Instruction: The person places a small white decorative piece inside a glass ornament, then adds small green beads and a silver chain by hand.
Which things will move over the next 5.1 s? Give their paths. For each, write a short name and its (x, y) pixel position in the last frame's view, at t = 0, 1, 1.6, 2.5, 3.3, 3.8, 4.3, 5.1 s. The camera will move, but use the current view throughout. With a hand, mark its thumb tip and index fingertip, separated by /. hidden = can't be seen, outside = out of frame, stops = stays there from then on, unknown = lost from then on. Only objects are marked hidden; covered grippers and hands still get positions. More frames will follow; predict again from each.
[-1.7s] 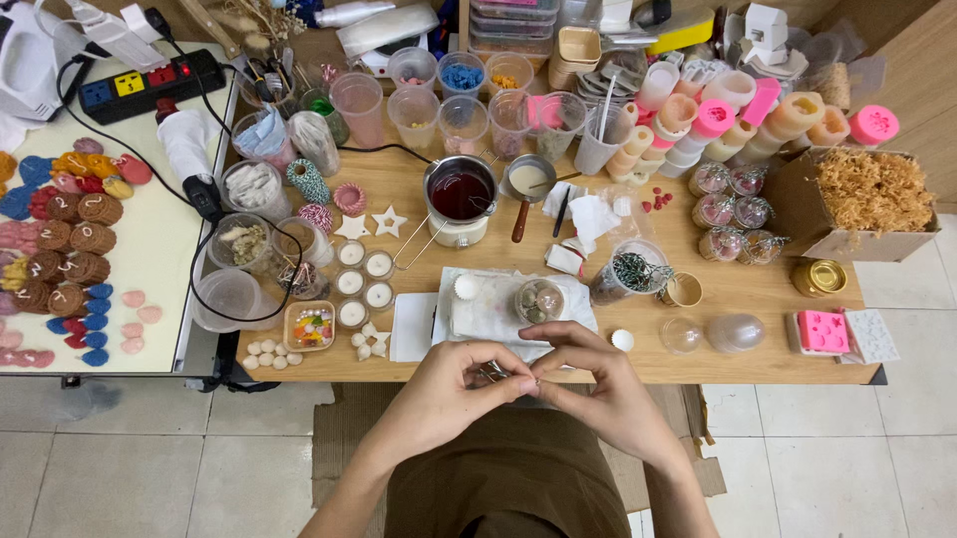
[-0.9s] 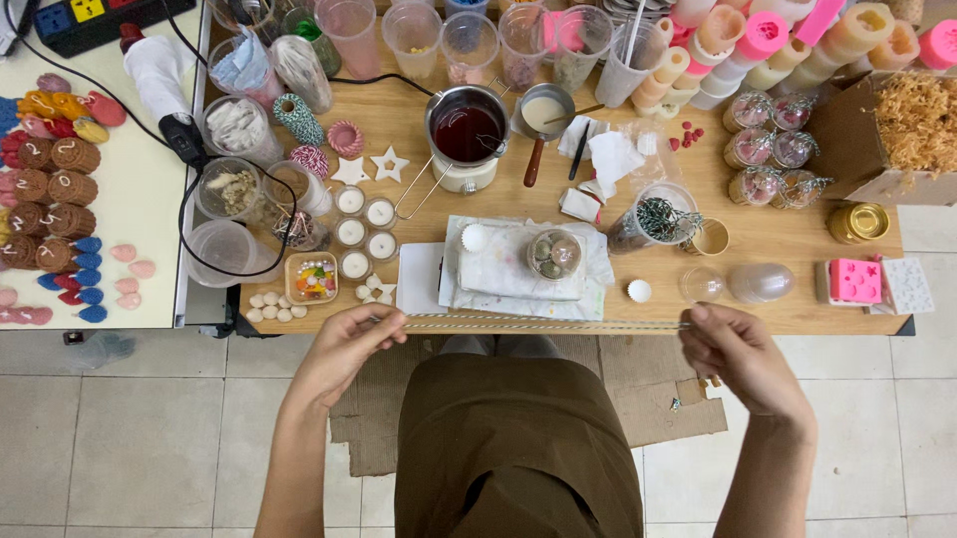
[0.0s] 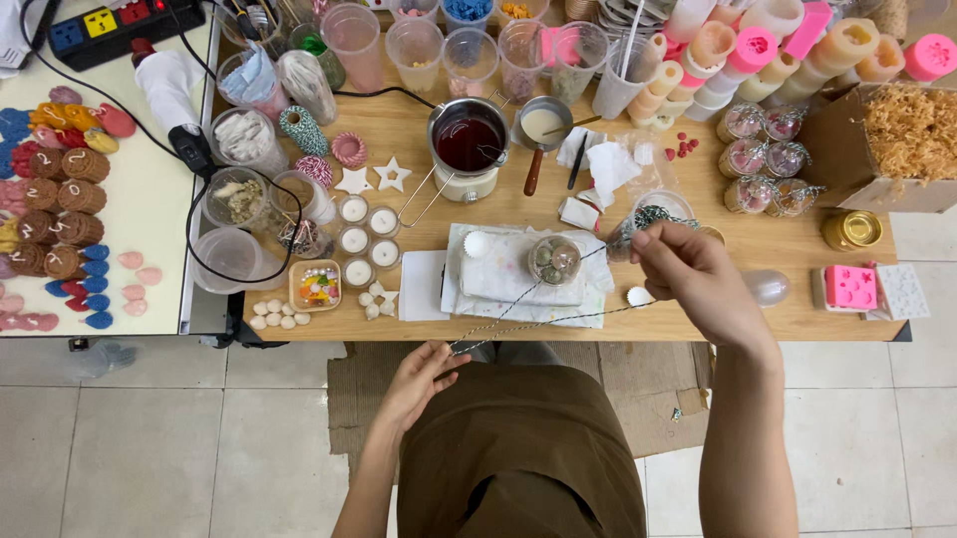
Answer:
green and white twine: (538, 306) (559, 323) (609, 338) (611, 313) (540, 319) (564, 300) (570, 346) (552, 325)
left hand: (442, 348)/(452, 351) (423, 361)/(430, 360) (607, 374)/(600, 316) (487, 353)/(478, 372) (436, 362)/(432, 378) (552, 350)/(574, 375) (465, 373)/(456, 398) (440, 360)/(431, 379)
right hand: (639, 238)/(636, 264) (690, 261)/(687, 279) (618, 338)/(614, 344) (745, 238)/(738, 255) (649, 281)/(654, 292) (620, 279)/(623, 301) (677, 283)/(673, 295) (653, 267)/(649, 271)

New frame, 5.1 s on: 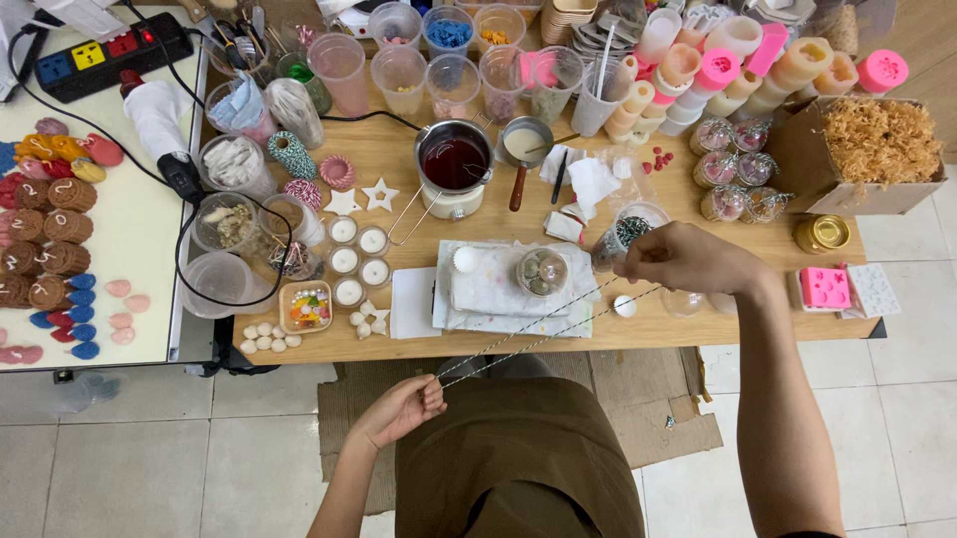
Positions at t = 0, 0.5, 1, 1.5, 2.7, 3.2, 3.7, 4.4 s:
green and white twine: (538, 332) (506, 327) (493, 340) (572, 322) (496, 316) (549, 318) (554, 346) (515, 324)
clear domed glass ornament: (541, 272) (541, 272) (541, 272) (541, 272) (549, 273) (562, 302) (546, 358) (507, 300)
left hand: (430, 373)/(422, 392) (417, 375)/(411, 390) (455, 365)/(453, 372) (513, 291)/(515, 276) (553, 276)/(535, 231) (569, 301)/(558, 281) (555, 359)/(547, 342) (506, 298)/(501, 287)
right hand: (631, 270)/(628, 274) (568, 269)/(580, 281) (525, 324)/(536, 324) (576, 288)/(573, 285) (551, 305)/(549, 243) (574, 339)/(560, 262) (565, 333)/(555, 324) (528, 343)/(531, 333)

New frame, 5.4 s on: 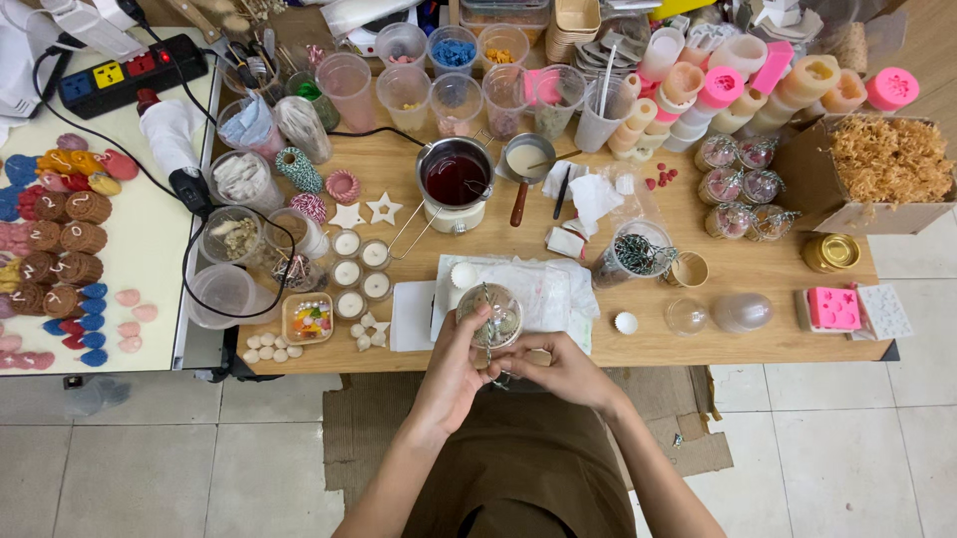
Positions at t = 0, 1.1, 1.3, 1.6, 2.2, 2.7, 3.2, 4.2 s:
green and white twine: (495, 359) (505, 347) (518, 344) (514, 337) (525, 310) (512, 292) (518, 291) (529, 293)
clear domed glass ornament: (489, 317) (505, 340) (517, 347) (529, 334) (541, 309) (524, 292) (530, 286) (524, 292)
left hand: (479, 311)/(487, 301) (508, 338)/(500, 325) (522, 349)/(503, 336) (493, 308)/(508, 330) (501, 294)/(507, 292) (517, 295)/(510, 280) (492, 281)/(502, 276) (462, 285)/(455, 279)
right hand: (509, 364)/(501, 360) (536, 325)/(529, 345) (535, 331)/(543, 347) (547, 316)/(541, 326) (562, 289)/(558, 302) (541, 282)/(551, 291) (529, 318)/(522, 263) (559, 312)/(556, 265)

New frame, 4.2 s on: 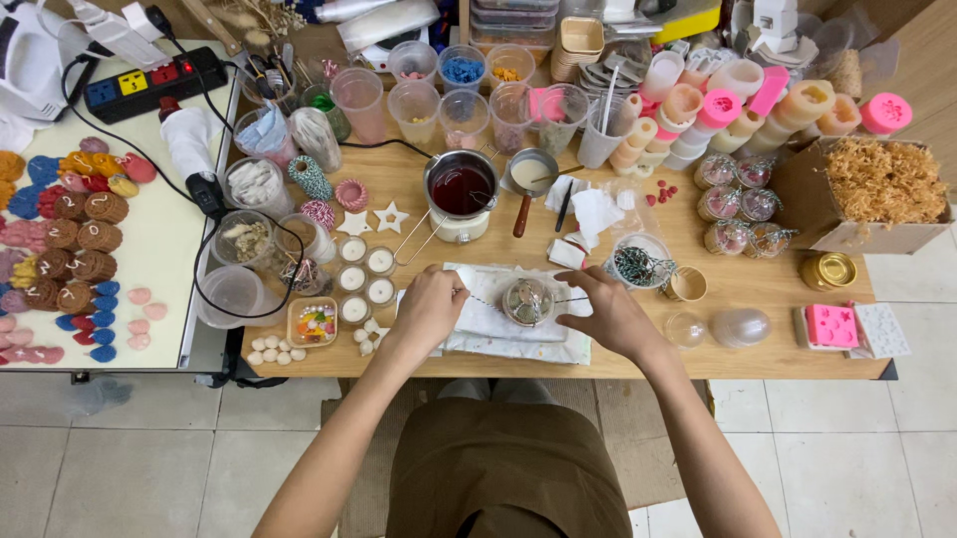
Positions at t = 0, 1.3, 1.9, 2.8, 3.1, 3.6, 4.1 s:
green and white twine: (531, 303) (552, 296) (562, 303) (512, 301) (520, 296) (523, 300) (534, 297)
left hand: (466, 294)/(459, 288) (520, 273)/(513, 255) (539, 332)/(545, 289) (497, 326)/(489, 304) (502, 315)/(499, 309) (492, 306)/(493, 294) (507, 277)/(497, 250)
right hand: (560, 323)/(558, 277) (604, 252)/(605, 249) (617, 262)/(621, 266) (528, 330)/(515, 267) (533, 323)/(525, 266) (535, 328)/(524, 270) (571, 311)/(561, 276)

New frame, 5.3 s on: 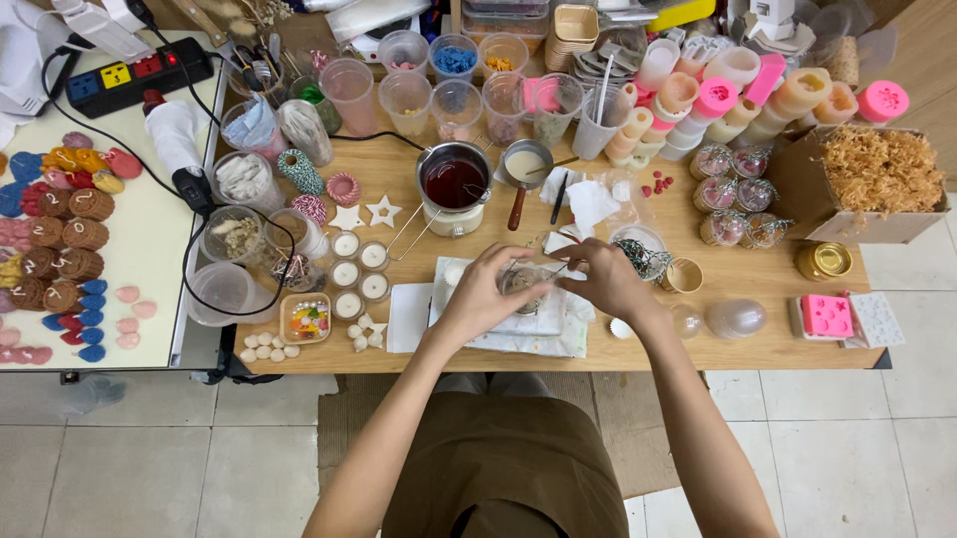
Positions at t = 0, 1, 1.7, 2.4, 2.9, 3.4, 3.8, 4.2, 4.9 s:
green and white twine: (544, 278) (543, 260) (539, 275) (543, 276) (533, 277) (529, 288) stops
left hand: (543, 290)/(531, 257) (560, 258)/(558, 252) (539, 256)/(532, 253) (537, 278)/(541, 273) (520, 301)/(511, 297) (504, 315)/(505, 316) (497, 289)/(493, 290) (504, 271)/(493, 272) (505, 270)/(492, 269)
right hand: (562, 280)/(556, 254) (568, 243)/(559, 203) (566, 283)/(565, 269) (554, 263)/(534, 260) (557, 252)/(553, 254) (571, 263)/(566, 264) (588, 300)/(583, 303) (600, 305)/(598, 308) (538, 311)/(557, 268)

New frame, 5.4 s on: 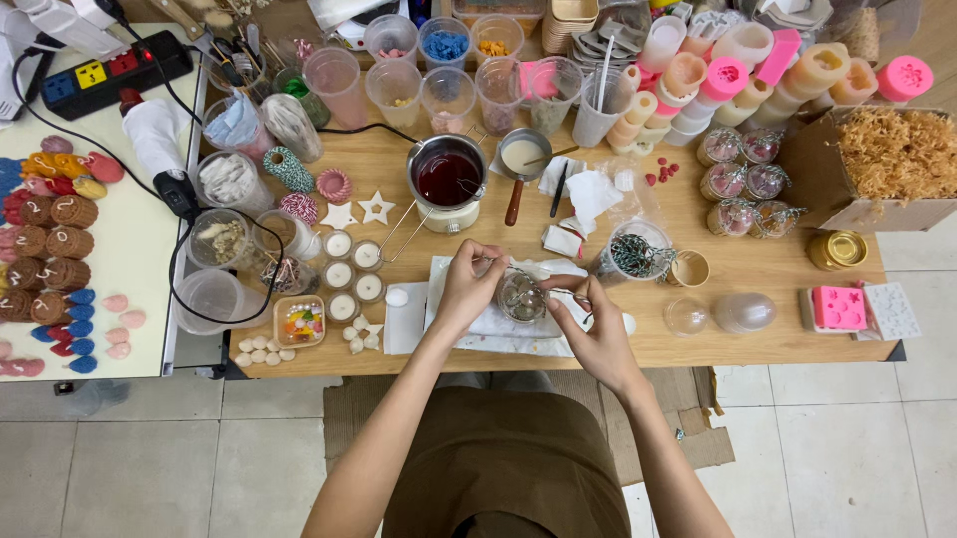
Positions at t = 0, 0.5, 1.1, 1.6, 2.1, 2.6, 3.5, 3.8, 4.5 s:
green and white twine: (526, 288) (526, 288) (529, 289) (527, 293) (530, 298) (533, 303) stops
left hand: (507, 259)/(495, 258) (491, 265)/(481, 266) (486, 271)/(475, 270) (481, 287)/(475, 285) (503, 311)/(523, 269) (505, 318)/(520, 281) (521, 307)/(527, 285) (525, 303)/(528, 286) (509, 317)/(531, 273)
right hand: (551, 303)/(555, 292) (578, 291)/(576, 304) (600, 292)/(595, 298) (588, 293)/(587, 297) (538, 340)/(569, 269) (538, 329)/(538, 275) (542, 331)/(557, 294) (541, 324)/(561, 295) (536, 341)/(553, 271)

